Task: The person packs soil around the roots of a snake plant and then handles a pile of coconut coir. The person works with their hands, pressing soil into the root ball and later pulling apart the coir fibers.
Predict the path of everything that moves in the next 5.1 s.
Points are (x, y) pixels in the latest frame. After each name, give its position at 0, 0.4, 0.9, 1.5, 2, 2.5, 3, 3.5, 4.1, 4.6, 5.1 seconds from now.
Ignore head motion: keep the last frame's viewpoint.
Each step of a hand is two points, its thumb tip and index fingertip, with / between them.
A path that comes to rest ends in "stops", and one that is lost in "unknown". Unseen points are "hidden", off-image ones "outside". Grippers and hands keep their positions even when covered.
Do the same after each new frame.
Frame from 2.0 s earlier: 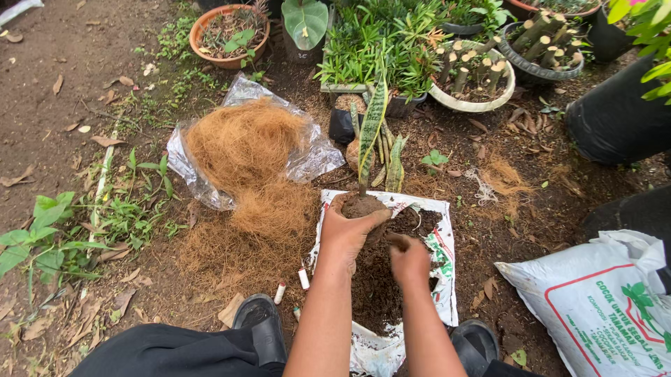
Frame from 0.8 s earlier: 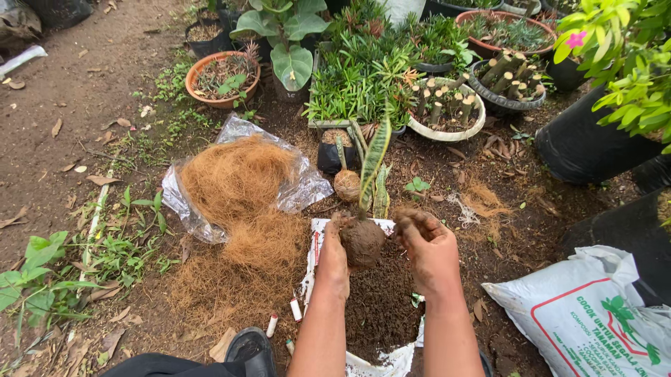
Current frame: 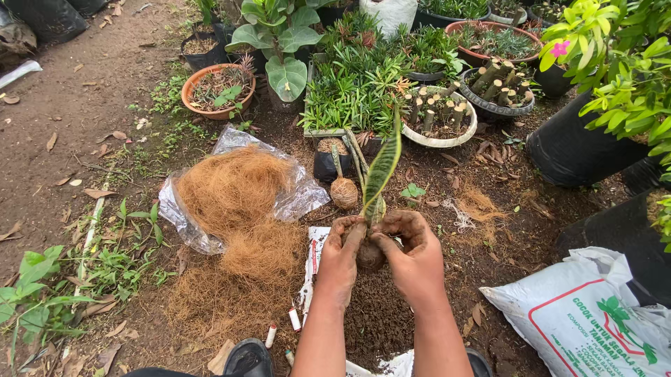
left hand: (362, 227)/(363, 224) (356, 225)/(363, 219) (352, 229)/(360, 220) (347, 227)/(359, 221) (370, 238)/(371, 225) (356, 235)/(358, 231) (357, 237)/(364, 232) (342, 228)/(355, 223) (372, 241)/(369, 227) (351, 228)/(367, 230) (347, 230)/(348, 219)
right hand: (377, 236)/(385, 221) (384, 228)/(388, 221) (381, 230)/(378, 216) (370, 243)/(370, 219) (385, 237)/(382, 224) (378, 241)/(374, 222) (391, 233)/(373, 230) (376, 247)/(362, 222) (396, 239)/(375, 235) (393, 236)/(369, 234) (382, 239)/(369, 234)

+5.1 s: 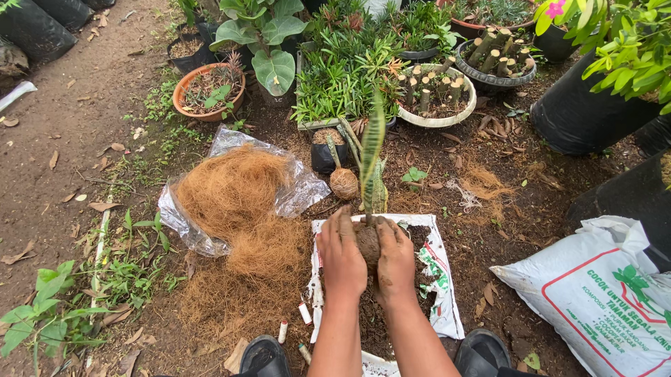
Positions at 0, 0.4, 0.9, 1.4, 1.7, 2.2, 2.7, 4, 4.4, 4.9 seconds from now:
snake plant with soil ball: (367, 240) (375, 227) (365, 239) (379, 233) (360, 239) (367, 240) (369, 231) (364, 236) (344, 240) (331, 248)
left hand: (345, 221)/(347, 209) (369, 216)/(353, 210) (346, 222)/(346, 219) (364, 227)/(365, 220) (346, 228)/(353, 224) (342, 228)/(357, 221) (365, 224)/(368, 219) (342, 224)/(358, 223) (315, 227)/(322, 227) (303, 238)/(307, 226)
right hand: (382, 226)/(369, 223) (416, 219)/(384, 213) (381, 219)/(354, 223) (404, 214)/(374, 218) (373, 225)/(359, 212) (385, 231)/(375, 206) (379, 227)/(368, 220) (380, 226)/(367, 213) (386, 219)/(370, 217) (351, 291)/(359, 273)

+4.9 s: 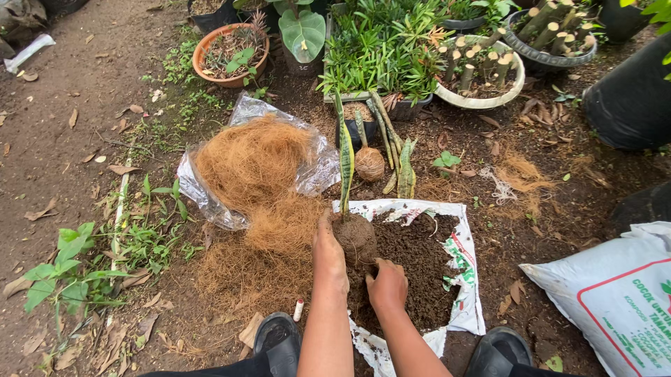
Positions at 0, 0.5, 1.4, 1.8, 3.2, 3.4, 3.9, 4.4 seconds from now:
snake plant with soil ball: (354, 234) (357, 238) (374, 236) (369, 234) (393, 232) (400, 231) (404, 232) (408, 237)
left hand: (326, 220)/(330, 208) (328, 224)/(332, 210) (344, 217)/(349, 212) (345, 217)/(351, 217) (369, 210)/(377, 200) (380, 209)/(384, 203) (407, 221)/(395, 205) (400, 224)/(391, 202)
right hand: (368, 277)/(378, 260) (365, 271)/(380, 255) (398, 247)/(394, 243) (407, 241)/(420, 240) (432, 229)/(425, 212) (424, 222)/(417, 225) (425, 219)/(420, 224) (422, 226)/(422, 216)

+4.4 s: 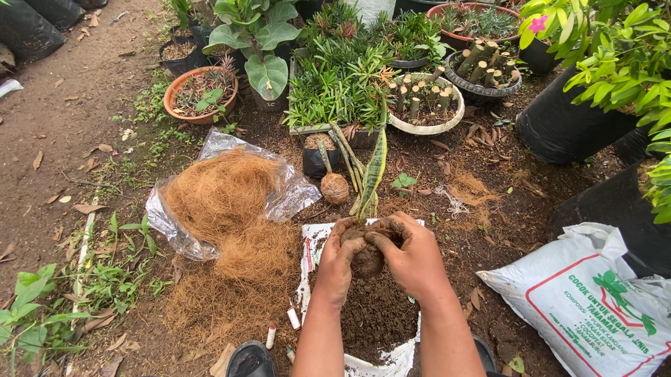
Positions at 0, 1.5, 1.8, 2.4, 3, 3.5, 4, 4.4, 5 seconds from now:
left hand: (357, 239)/(351, 220) (367, 252)/(373, 236) (340, 234)/(352, 218) (383, 234)/(369, 219) (365, 232)/(362, 216) (344, 231)/(360, 222) (338, 235)/(341, 228) (361, 223)/(355, 214) (347, 233)/(354, 226)
right hand: (374, 238)/(373, 229) (376, 230)/(367, 210) (381, 228)/(366, 217) (394, 226)/(377, 214) (372, 231)/(367, 216) (380, 225)/(365, 211) (383, 230)/(370, 215) (387, 226)/(368, 219) (389, 230)/(371, 223)

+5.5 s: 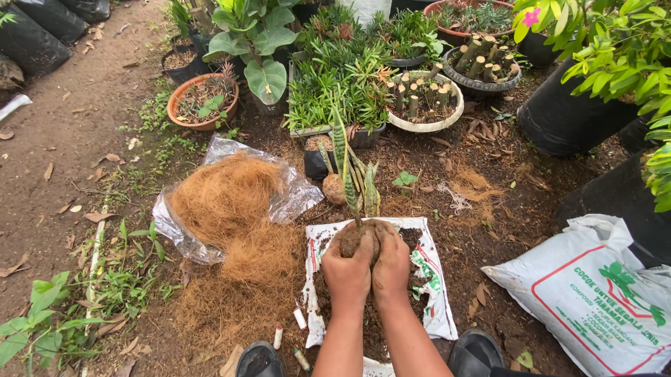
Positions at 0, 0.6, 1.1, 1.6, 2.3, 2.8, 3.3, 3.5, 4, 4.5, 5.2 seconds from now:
snake plant with soil ball: (362, 239) (346, 257) (339, 260) (344, 257) (358, 248) (354, 246) (362, 240) (360, 239) (365, 244) stops
left hand: (371, 233)/(367, 227) (360, 248)/(339, 241) (315, 242)/(328, 240) (321, 238)/(335, 241) (343, 225)/(355, 234) (333, 228)/(340, 220) (336, 235)/(352, 224) (335, 235)/(353, 222) (341, 236)/(351, 220) (348, 232)/(354, 225) (350, 236)/(353, 228)
right hand: (383, 230)/(367, 224) (380, 234)/(380, 223) (368, 291)/(372, 275) (363, 286)/(364, 283) (360, 236)/(361, 227) (361, 229)/(365, 216) (378, 236)/(367, 222) (362, 240)/(367, 220) (384, 234)/(385, 206) (377, 227)/(371, 225) (373, 235)/(368, 231)

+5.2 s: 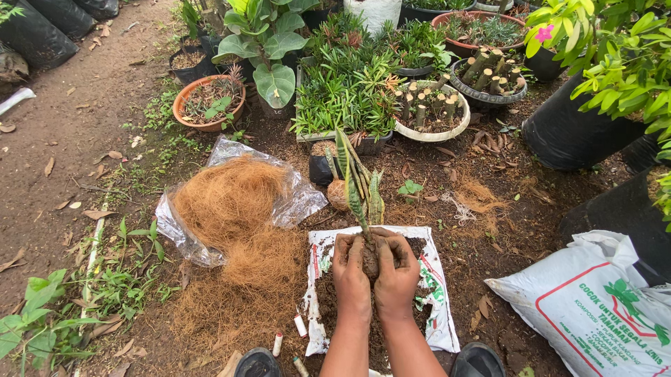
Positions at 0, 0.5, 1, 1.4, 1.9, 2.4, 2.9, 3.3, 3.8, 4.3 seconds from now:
snake plant with soil ball: (368, 254) (361, 250) (360, 252) (360, 256) (379, 260) (368, 253) (364, 249) (353, 244) (370, 257) (372, 258)
left hand: (356, 245)/(360, 237) (358, 243)/(350, 233) (349, 242)/(338, 233) (358, 244)/(351, 232) (358, 241)/(366, 233) (339, 233)/(354, 232) (354, 239)/(354, 229) (353, 240)/(347, 229) (357, 237)/(364, 229) (355, 239)/(363, 224)
right hand: (380, 245)/(375, 240) (393, 228)/(367, 214) (371, 244)/(358, 218) (373, 241)/(360, 223) (390, 241)/(370, 222) (392, 234)/(371, 232) (380, 235)/(374, 230) (370, 237)/(363, 225) (382, 242)/(378, 232) (391, 240)/(374, 232)

